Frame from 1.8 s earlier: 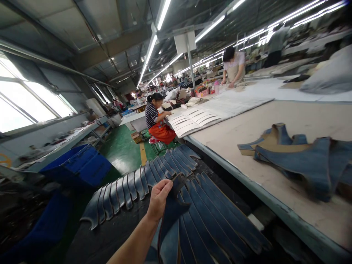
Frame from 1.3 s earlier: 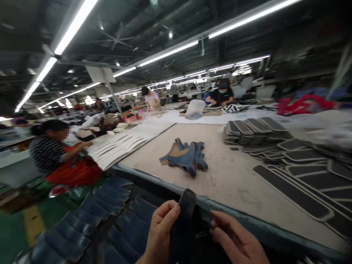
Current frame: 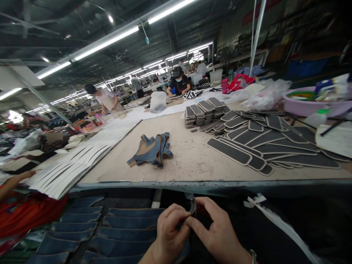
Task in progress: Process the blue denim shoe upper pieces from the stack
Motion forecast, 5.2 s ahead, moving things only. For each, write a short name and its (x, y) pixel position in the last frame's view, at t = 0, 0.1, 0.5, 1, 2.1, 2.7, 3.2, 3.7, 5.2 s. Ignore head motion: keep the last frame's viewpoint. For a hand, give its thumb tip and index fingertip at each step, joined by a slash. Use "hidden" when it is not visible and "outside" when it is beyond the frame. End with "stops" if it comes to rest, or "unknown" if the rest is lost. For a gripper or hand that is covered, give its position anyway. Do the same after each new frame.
blue denim shoe upper piece: (190, 220) (191, 215) (194, 221) (186, 234) (187, 219) (190, 237) (185, 218) (188, 221) (177, 233)
left hand: (188, 218)/(191, 219) (188, 216)/(192, 217) (194, 217)/(192, 216) (193, 210)/(194, 215) (190, 217)/(194, 225) (194, 212)/(194, 216) (185, 208)/(185, 216) (190, 213)/(186, 225) (180, 201)/(181, 209)
right hand: (193, 217)/(192, 207) (196, 214)/(192, 207) (207, 210)/(199, 208) (207, 215)/(202, 216) (199, 215)/(199, 196) (199, 212)/(199, 191) (199, 207)/(194, 201) (191, 216)/(201, 230) (191, 221)/(186, 215)

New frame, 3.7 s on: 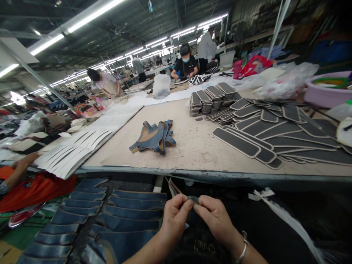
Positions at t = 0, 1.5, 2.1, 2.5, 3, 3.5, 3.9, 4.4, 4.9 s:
blue denim shoe upper piece: (190, 209) (176, 219) (170, 220) (176, 203) (189, 196) (189, 206) (172, 201) (158, 223) (132, 255)
blue denim shoe upper piece: hidden hidden hidden hidden hidden hidden hidden (196, 194) (192, 212)
left hand: (192, 201)/(188, 212) (183, 189)/(184, 196) (186, 175)/(185, 181) (175, 179)/(177, 179) (187, 244)/(189, 211) (186, 221)/(190, 212) (186, 222)/(187, 218) (167, 234)/(168, 240) (163, 229)/(174, 229)
right hand: (194, 204)/(203, 218) (194, 209)/(188, 202) (180, 219)/(183, 212) (193, 196)/(188, 207) (208, 187)/(202, 187) (217, 186)/(208, 183) (190, 201)/(187, 191) (194, 197)/(191, 191) (189, 222)/(189, 204)

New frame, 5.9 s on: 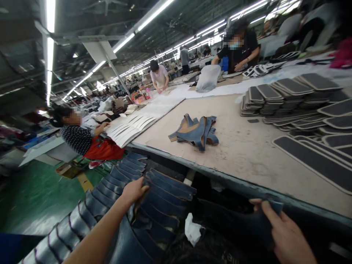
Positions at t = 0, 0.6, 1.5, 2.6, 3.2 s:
blue denim shoe upper piece: (128, 231) (141, 203) stops
blue denim shoe upper piece: (253, 220) (240, 213) (231, 206) (235, 216) (233, 213)
left hand: (146, 186)/(144, 182) (234, 220)/(233, 217) (229, 202)/(226, 205) (239, 214)/(236, 221) (237, 212)/(234, 215)
right hand: (260, 203)/(251, 200) (241, 209)/(230, 201) (237, 212)/(237, 206) (245, 218)/(240, 221) (244, 215)/(238, 217)

